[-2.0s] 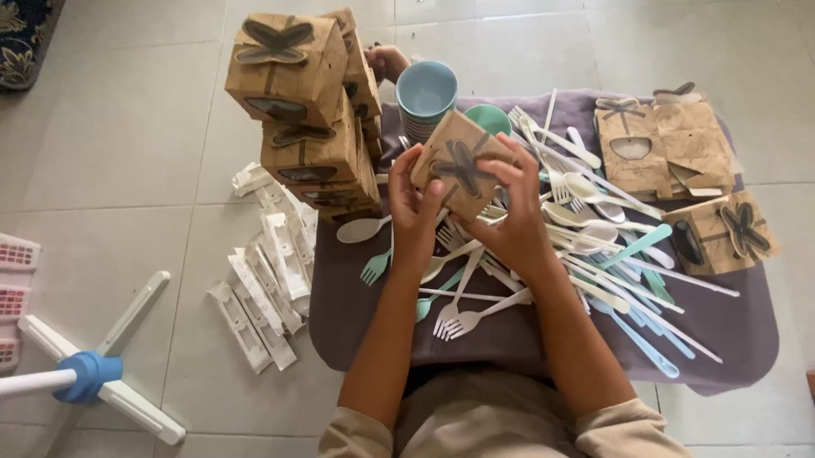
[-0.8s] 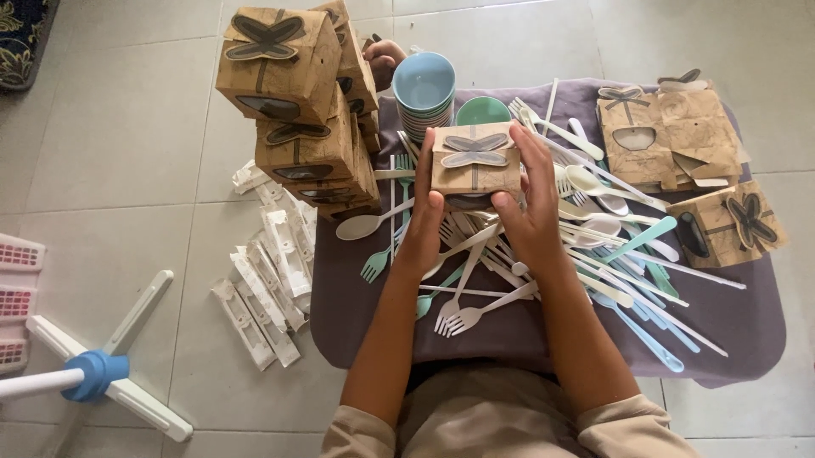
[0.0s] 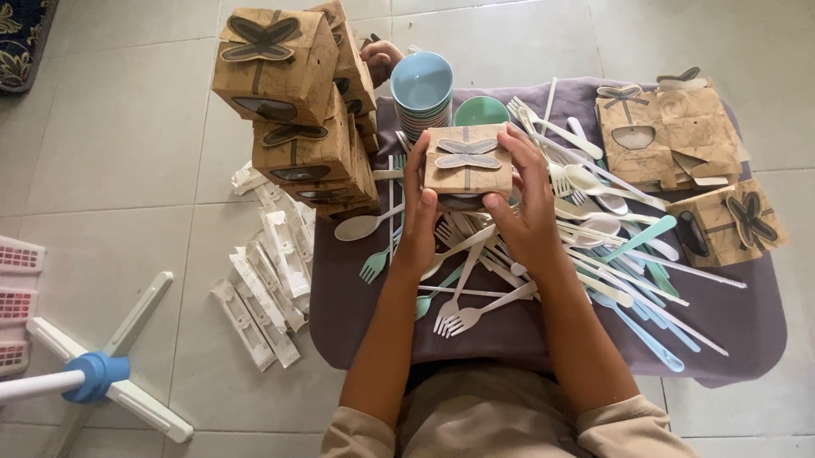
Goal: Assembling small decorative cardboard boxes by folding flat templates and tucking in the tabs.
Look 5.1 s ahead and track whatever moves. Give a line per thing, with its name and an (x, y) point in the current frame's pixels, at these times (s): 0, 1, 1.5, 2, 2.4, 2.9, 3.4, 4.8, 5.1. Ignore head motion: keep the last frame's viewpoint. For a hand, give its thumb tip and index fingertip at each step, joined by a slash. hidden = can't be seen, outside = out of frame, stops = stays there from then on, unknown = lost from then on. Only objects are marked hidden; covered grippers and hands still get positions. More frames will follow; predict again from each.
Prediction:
assembled brown cardboard gift box with bow: (467, 165) (468, 168) (470, 172) (457, 178) (461, 183) (469, 176) (470, 181) (450, 177) (451, 176)
left hand: (427, 192)/(423, 134) (425, 191)/(427, 139) (434, 199)/(432, 143) (440, 193)/(430, 155) (447, 191)/(428, 164) (451, 193)/(418, 146) (446, 186)/(433, 151) (425, 177)/(415, 150) (424, 178)/(413, 150)
right hand: (486, 196)/(501, 134) (481, 202)/(506, 133) (488, 211)/(510, 131) (456, 216)/(488, 137) (484, 188)/(491, 158) (484, 187)/(518, 136) (490, 183)/(511, 146) (456, 214)/(462, 199) (456, 214)/(463, 198)

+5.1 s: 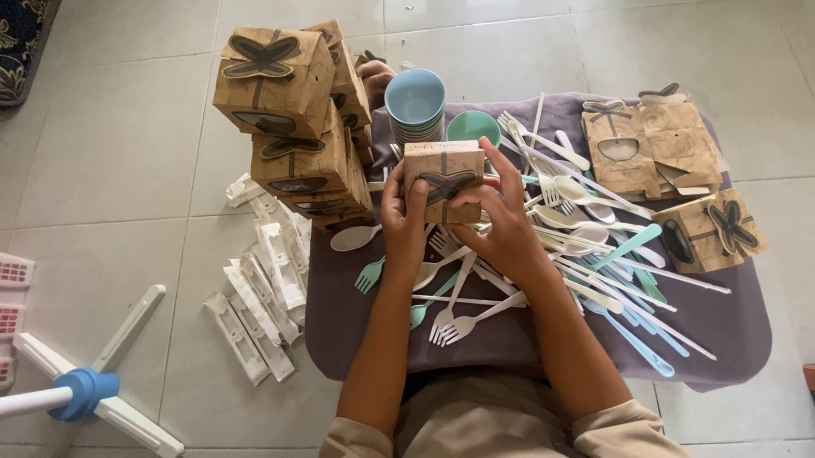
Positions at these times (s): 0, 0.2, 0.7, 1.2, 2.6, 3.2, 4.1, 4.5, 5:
left hand: (419, 184)/(407, 157) (420, 183)/(408, 157) (416, 183)/(406, 159) (416, 185)/(407, 160) (422, 183)/(407, 156) (423, 186)/(408, 158) (419, 185)/(412, 156) (416, 181)/(412, 153) (435, 193)/(415, 152)
right hand: (450, 219)/(456, 203) (451, 218)/(456, 204) (444, 224)/(449, 193) (445, 224)/(452, 199) (447, 223)/(443, 205) (447, 221)/(444, 194) (437, 227)/(448, 170) (441, 227)/(452, 169) (441, 220)/(461, 159)

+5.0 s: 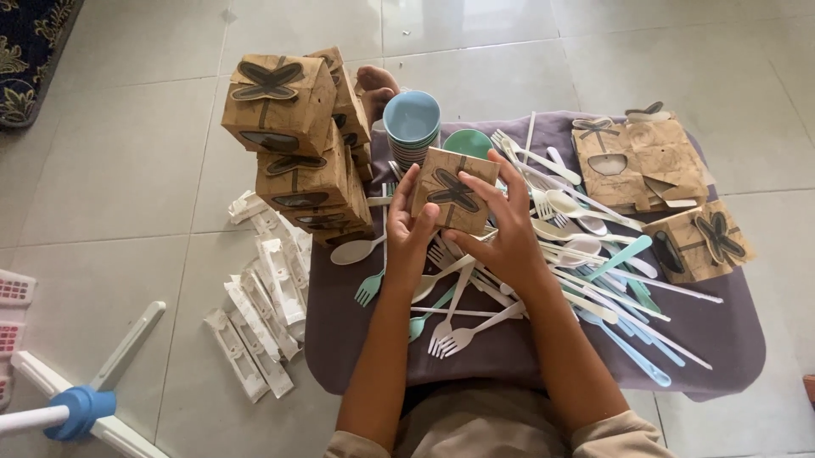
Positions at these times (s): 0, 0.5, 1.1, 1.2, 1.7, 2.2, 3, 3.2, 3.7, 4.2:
assembled brown cardboard gift box with bow: (455, 191) (443, 188) (514, 145) (562, 126) (793, 205) (719, 229) (728, 235) stops
brown cardboard box template with window: (639, 163) (639, 163) (639, 163) (639, 163) (639, 163) (639, 163) (639, 163) (639, 163) (628, 170) (565, 193)
left hand: (435, 206)/(416, 167) (407, 195)/(405, 167) (427, 205)/(425, 168) (430, 208)/(429, 172) (427, 200)/(426, 173) (430, 200)/(429, 174) (439, 203)/(437, 177) (439, 204)/(438, 178) (440, 206)/(438, 180) (452, 215)/(454, 183)
right hand: (441, 231)/(460, 173) (440, 240)/(451, 184) (524, 186)/(546, 144) (578, 174)/(608, 135) (791, 254)/outside (685, 258)/(750, 235) (602, 137)/(633, 104) (577, 160)/(611, 144) (597, 147)/(613, 126) (585, 135)/(615, 68)

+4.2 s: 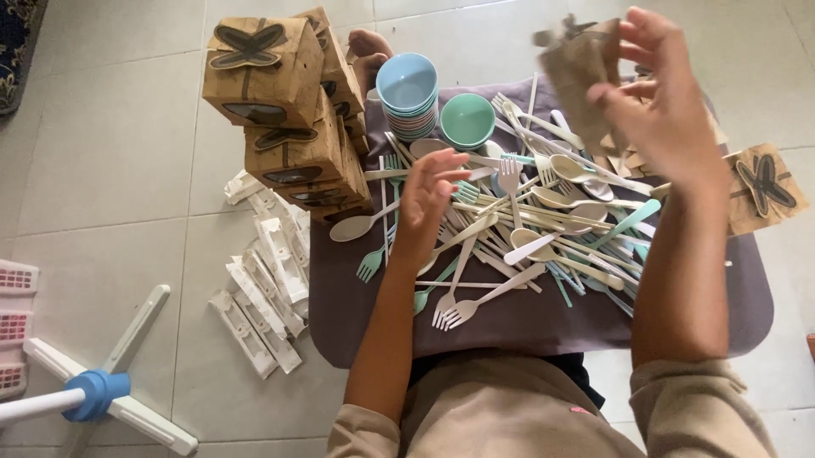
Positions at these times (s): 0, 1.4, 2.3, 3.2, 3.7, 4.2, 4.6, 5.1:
brown cardboard box template with window: hidden (468, 157) (524, 99) (523, 106) (513, 108) (497, 109) (475, 110) (482, 105)
left hand: (452, 185)/(453, 152) (429, 185)/(432, 161) (462, 199)/(449, 140) (470, 189)/(462, 153) (478, 191)/(460, 150) (461, 189)/(447, 150) (462, 192)/(449, 156) (444, 181)/(443, 163)
right hand: (591, 93)/(624, 16) (522, 154)/(549, 87) (590, 112)/(606, 98) (584, 112)/(599, 102) (576, 112)/(596, 112) (591, 115)/(606, 99) (586, 116)/(599, 105) (588, 116)/(585, 104)

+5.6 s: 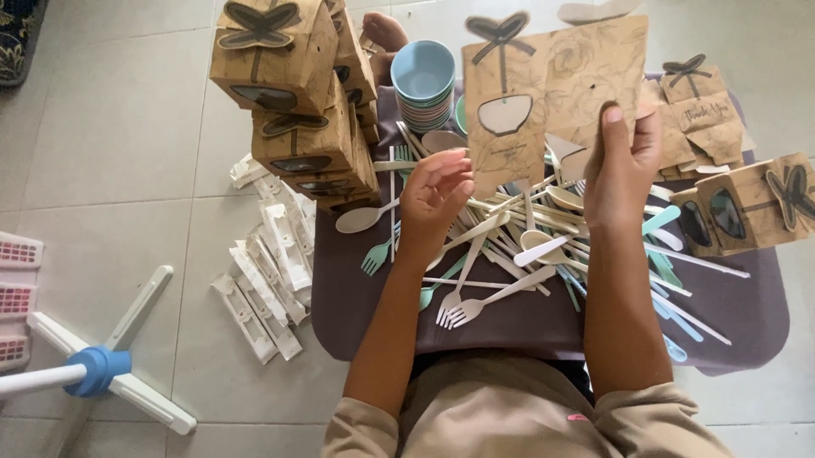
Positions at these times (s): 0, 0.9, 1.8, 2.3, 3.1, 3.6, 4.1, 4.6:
brown cardboard box template with window: (554, 104) (551, 101) (527, 103) (537, 105) (501, 127) (497, 135) (502, 130) (502, 139)
left hand: (475, 183)/(461, 153) (478, 185)/(462, 154) (446, 164)/(451, 164) (441, 179)/(451, 151) (450, 200)/(452, 177) (463, 208)/(463, 185) (452, 201)/(454, 188) (457, 205)/(459, 188)
right hand: (615, 112)/(626, 97) (605, 113)/(618, 104) (580, 123)/(586, 127) (593, 120)/(605, 115) (484, 196)/(597, 103) (469, 193)/(550, 95) (499, 170)/(575, 93) (507, 161)/(556, 95)

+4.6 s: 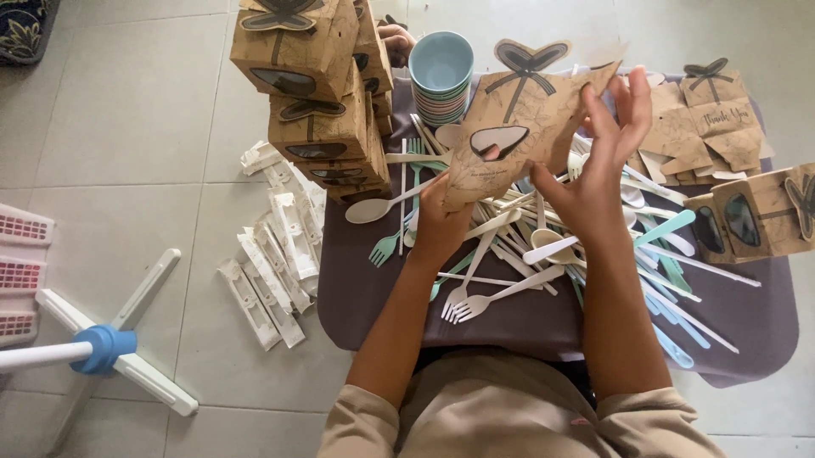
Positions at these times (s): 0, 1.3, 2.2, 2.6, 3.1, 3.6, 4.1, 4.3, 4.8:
brown cardboard box template with window: (525, 132) (519, 153) (512, 160) (511, 151) (519, 156) (515, 147) (518, 134) stops
left hand: (474, 198)/(476, 181) (492, 201)/(486, 180) (478, 179)/(470, 160) (480, 191)/(457, 160) (485, 176)/(470, 157) (481, 173)/(466, 152) (468, 168)/(460, 151) stops
right hand: (528, 155)/(585, 88) (539, 186)/(589, 94) (520, 196)/(621, 114) (526, 186)/(625, 105) (543, 183)/(639, 105) (543, 182)/(608, 91) (547, 175)/(601, 91) (549, 172)/(594, 86) (557, 175)/(598, 95)

